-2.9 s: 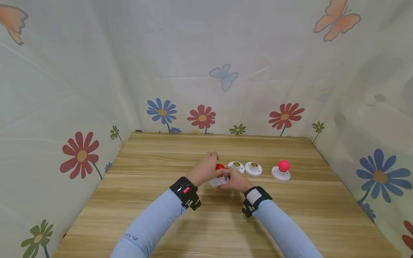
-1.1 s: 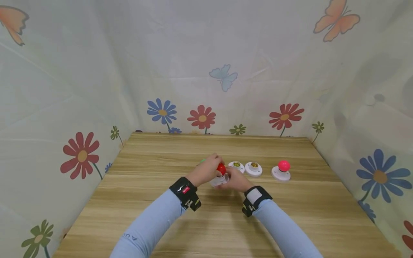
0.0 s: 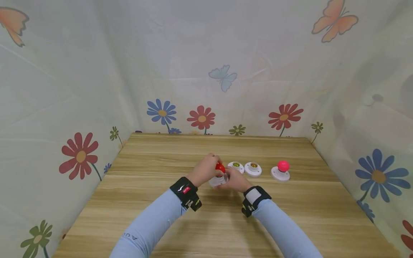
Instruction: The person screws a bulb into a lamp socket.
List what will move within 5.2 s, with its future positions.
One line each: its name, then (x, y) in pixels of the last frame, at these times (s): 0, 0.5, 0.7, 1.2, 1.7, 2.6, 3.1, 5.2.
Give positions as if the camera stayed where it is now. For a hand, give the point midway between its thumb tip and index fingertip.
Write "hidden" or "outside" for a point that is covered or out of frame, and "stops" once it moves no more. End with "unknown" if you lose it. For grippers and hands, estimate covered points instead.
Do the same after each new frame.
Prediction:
left hand: (225, 168) (227, 164) (225, 166) (225, 168) (225, 168) (226, 171) (225, 172) (178, 174)

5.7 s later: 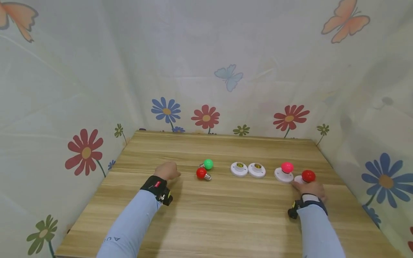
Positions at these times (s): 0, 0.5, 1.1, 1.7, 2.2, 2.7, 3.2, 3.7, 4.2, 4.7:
white round lamp socket: (257, 170) (257, 170) (257, 170) (257, 170) (256, 168) (233, 143) (220, 167) (221, 168) (221, 170) (219, 171)
red light bulb: (201, 173) (201, 173) (201, 173) (201, 173) (201, 173) (201, 173) (201, 173) (201, 173) (203, 170) (207, 148)
left hand: (181, 174) (183, 174) (183, 175) (183, 176) (183, 176) (186, 174) (186, 176) (198, 156) (208, 172) (212, 150)
right hand: (305, 180) (291, 139) (252, 178) (256, 160) (257, 166) (232, 144) (220, 165) (221, 168) stops

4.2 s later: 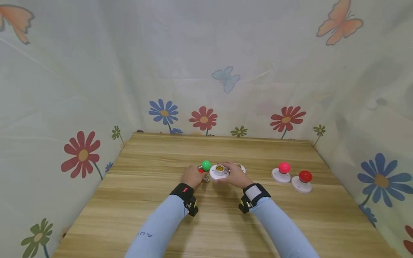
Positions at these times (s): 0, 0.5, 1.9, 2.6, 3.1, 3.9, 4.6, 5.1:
red light bulb: (201, 171) (205, 150) (220, 163) stops
left hand: (206, 174) (210, 151) (225, 163) stops

